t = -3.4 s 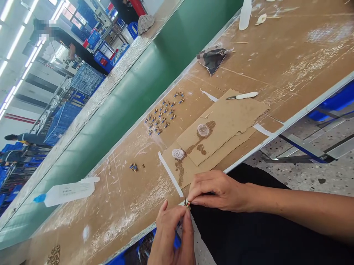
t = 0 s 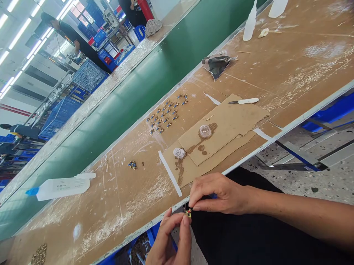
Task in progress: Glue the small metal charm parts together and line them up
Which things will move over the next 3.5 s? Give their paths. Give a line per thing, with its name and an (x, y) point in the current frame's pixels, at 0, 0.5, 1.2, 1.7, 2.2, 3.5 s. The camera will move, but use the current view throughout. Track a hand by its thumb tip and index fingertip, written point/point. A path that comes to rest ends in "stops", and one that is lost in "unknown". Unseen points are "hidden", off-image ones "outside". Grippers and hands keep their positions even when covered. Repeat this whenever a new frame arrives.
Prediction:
small gold and blue metal charm: (188, 212) (191, 214) (194, 216) (191, 216) (189, 214) (179, 214)
left hand: (183, 225)/(182, 219) (185, 219)/(192, 220) (191, 222)/(197, 226) (188, 221)/(192, 224) (188, 216)/(184, 219) (178, 229)/(182, 223)
right hand: (195, 212)/(190, 211) (196, 214)/(191, 212) (200, 217)/(194, 216) (198, 216)/(192, 215) (195, 213)/(191, 215) (187, 212)/(179, 212)

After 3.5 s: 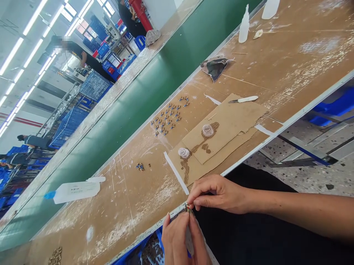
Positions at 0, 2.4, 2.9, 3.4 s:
small gold and blue metal charm: (188, 208) (136, 131) (138, 131) (148, 128)
left hand: (187, 222)/(190, 216) (135, 131)/(137, 136) (138, 130)/(139, 136) (140, 127)/(143, 128)

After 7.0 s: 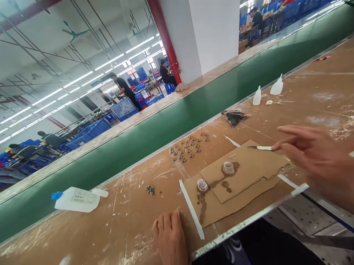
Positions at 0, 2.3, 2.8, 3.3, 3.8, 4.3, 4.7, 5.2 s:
small gold and blue metal charm: hidden (150, 189) (132, 199) (163, 209) (182, 203) (223, 164) (229, 157) (233, 157)
left hand: (174, 216)/(176, 215) (148, 191)/(150, 188) (137, 193)/(137, 199) (161, 213)/(160, 217) (183, 208)/(174, 207) (226, 165)/(215, 167) (231, 157)/(224, 161) (235, 156)/(228, 159)

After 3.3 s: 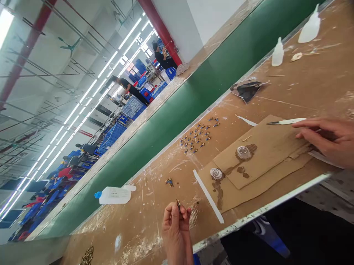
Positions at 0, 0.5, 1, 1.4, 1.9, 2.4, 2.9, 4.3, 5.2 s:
small gold and blue metal charm: (178, 202) (196, 195) (234, 152) (242, 142) (246, 142) (247, 141) (247, 141) hidden (197, 200)
left hand: (176, 207)/(177, 209) (196, 200)/(188, 199) (236, 153)/(226, 155) (243, 142)/(236, 147) (248, 141)/(240, 145) stops
right hand: (303, 133)/(291, 124) (307, 127)/(293, 127) (306, 123)/(293, 123) (312, 120)/(294, 122) (310, 120)/(295, 122) (313, 119)/(297, 121) (313, 120)/(297, 121) (293, 141)/(274, 136) (288, 141)/(273, 140)

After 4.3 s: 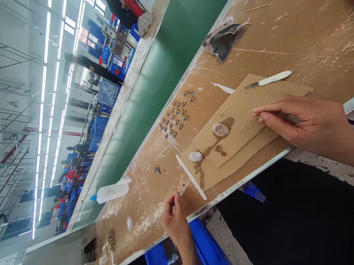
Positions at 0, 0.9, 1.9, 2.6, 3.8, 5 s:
small gold and blue metal charm: hidden (181, 186) (182, 186) (183, 184) (217, 215) (218, 215)
tiny gold charm part: (183, 185) (183, 181) (185, 179) (186, 178) (219, 237) (214, 239)
right hand: (267, 116)/(247, 111) (262, 115)/(247, 115) (262, 115)/(248, 115) (264, 116)/(250, 115) (226, 217)/(220, 215) (226, 218)/(220, 217)

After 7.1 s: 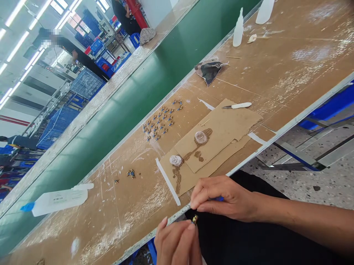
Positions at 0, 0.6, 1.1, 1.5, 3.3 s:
small gold and blue metal charm: (195, 219) (191, 219) (191, 217) (158, 183) hidden
tiny gold charm part: (196, 218) (192, 221) (192, 219) (159, 183) hidden
left hand: (188, 224)/(193, 230) (188, 227)/(189, 225) (187, 224)/(190, 225) (155, 190)/(152, 188) (134, 214)/(139, 209)
right hand: (199, 211)/(193, 212) (198, 218)/(192, 218) (197, 216)/(192, 216) (226, 166)/(217, 161) unknown

